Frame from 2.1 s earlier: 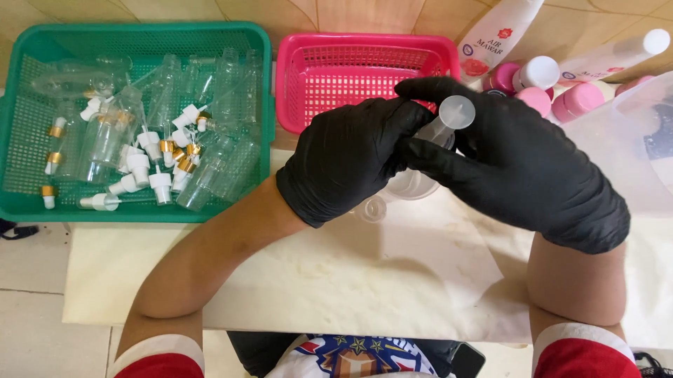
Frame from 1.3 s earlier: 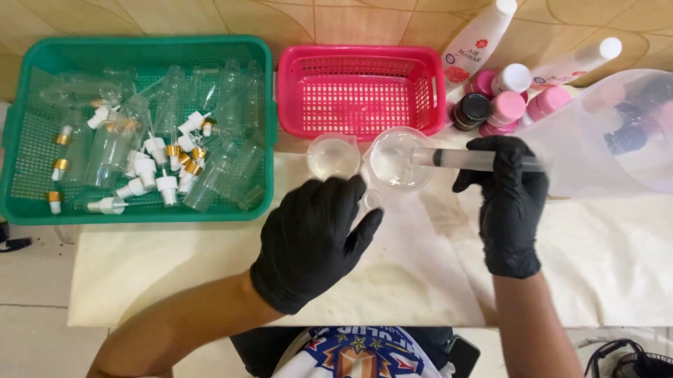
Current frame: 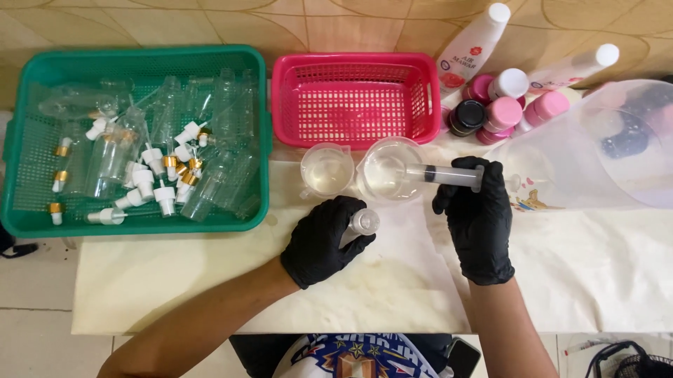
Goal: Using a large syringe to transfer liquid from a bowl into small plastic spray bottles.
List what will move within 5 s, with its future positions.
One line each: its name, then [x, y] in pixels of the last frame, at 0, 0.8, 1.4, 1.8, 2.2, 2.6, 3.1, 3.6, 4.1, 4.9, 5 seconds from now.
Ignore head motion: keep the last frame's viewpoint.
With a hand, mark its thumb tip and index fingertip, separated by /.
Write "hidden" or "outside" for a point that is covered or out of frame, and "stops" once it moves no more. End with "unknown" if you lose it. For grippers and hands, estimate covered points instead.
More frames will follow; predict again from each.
large clear plastic syringe: [450, 175] [447, 173] [460, 172] [449, 172] [446, 177] [448, 176] [449, 178] [451, 179] [454, 173] [462, 187] [466, 182]
left hand: [371, 233]/[364, 204] [371, 234]/[363, 205] [369, 236]/[363, 209] [369, 237]/[362, 210] [369, 235]/[360, 210] [368, 235]/[359, 208] [368, 236]/[360, 209] [368, 234]/[358, 212] [371, 234]/[359, 216] [374, 244]/[366, 220] [373, 241]/[365, 218]
right hand: [494, 164]/[461, 162] [497, 164]/[467, 163] [515, 165]/[480, 161] [507, 165]/[472, 162] [502, 166]/[467, 163] [506, 173]/[478, 167] [495, 177]/[478, 173] [506, 176]/[476, 169] [509, 172]/[484, 168] [523, 167]/[492, 162] [530, 159]/[494, 157]

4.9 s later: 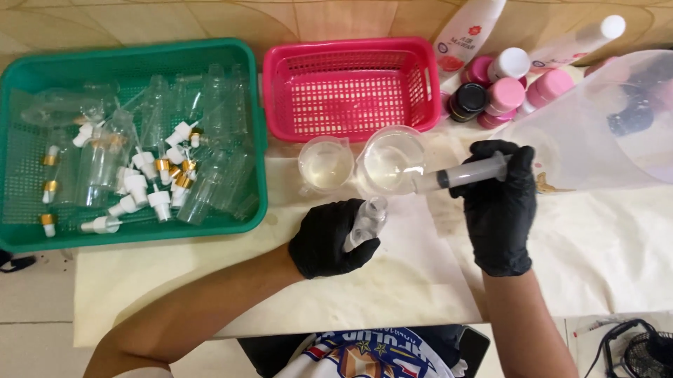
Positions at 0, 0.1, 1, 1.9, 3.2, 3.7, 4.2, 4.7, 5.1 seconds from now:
large clear plastic syringe: [465, 174] [468, 169] [429, 143] [388, 134] [377, 130] stops
left hand: [377, 239]/[367, 215] [376, 236]/[366, 212] [376, 233]/[356, 208] [375, 232]/[356, 198] [384, 248]/[367, 204] [382, 234]/[355, 210] stops
right hand: [527, 150]/[494, 147] [535, 141]/[496, 141] [454, 104]/[420, 120] [376, 103]/[369, 132] [403, 41]/[387, 139] [400, 49]/[391, 140] [396, 56]/[389, 145] stops

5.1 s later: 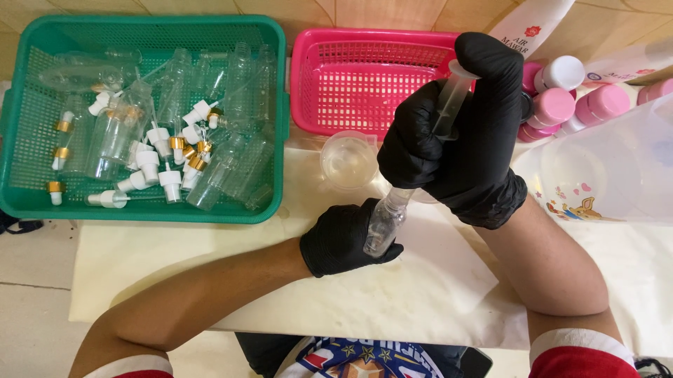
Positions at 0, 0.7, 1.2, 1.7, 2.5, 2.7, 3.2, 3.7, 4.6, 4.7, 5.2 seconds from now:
right hand: [464, 46]/[440, 147] [511, 22]/[444, 140] [476, 35]/[438, 145] [458, 56]/[433, 151] [456, 63]/[435, 153] [457, 62]/[433, 155] [508, 36]/[437, 151] [452, 52]/[430, 149] [448, 65]/[431, 156] stops

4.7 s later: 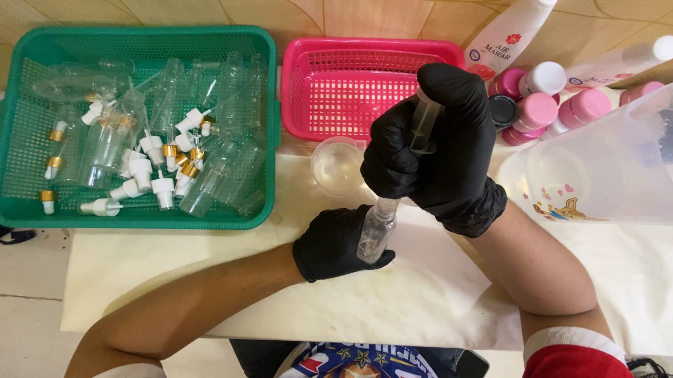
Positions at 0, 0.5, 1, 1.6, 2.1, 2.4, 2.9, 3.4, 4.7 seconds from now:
right hand: [427, 75]/[415, 160] [426, 76]/[414, 159] [425, 78]/[415, 161] [466, 47]/[412, 157] [422, 69]/[411, 157] [420, 80]/[407, 163] [421, 85]/[412, 165] [420, 85]/[410, 163] [453, 57]/[410, 163]

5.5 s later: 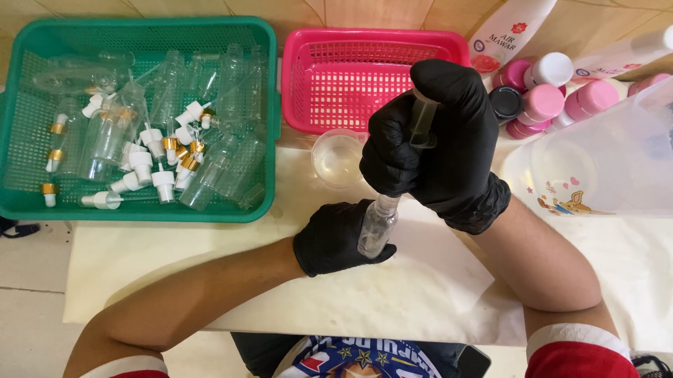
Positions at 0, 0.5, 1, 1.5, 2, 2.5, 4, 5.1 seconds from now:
right hand: [419, 75]/[411, 157] [420, 76]/[414, 158] [421, 77]/[408, 156] [420, 77]/[409, 156] [432, 59]/[414, 157] [418, 78]/[406, 161] [417, 85]/[409, 162] [412, 81]/[405, 163]

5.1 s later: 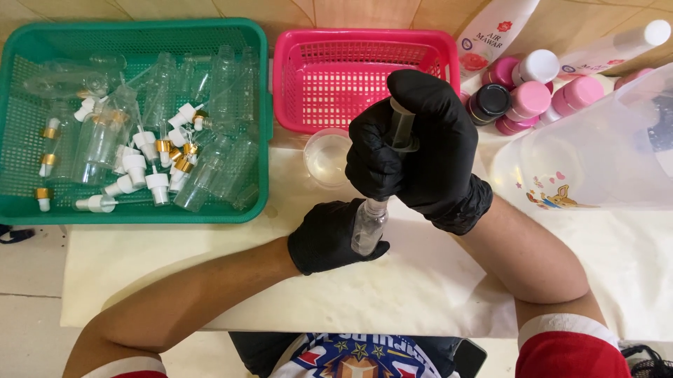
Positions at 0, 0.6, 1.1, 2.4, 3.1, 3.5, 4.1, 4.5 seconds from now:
right hand: [396, 82]/[392, 161] [395, 87]/[392, 164] [396, 88]/[397, 161] [434, 56]/[402, 161] [405, 83]/[401, 163] [399, 84]/[401, 162] [419, 65]/[394, 158] [401, 86]/[395, 159]

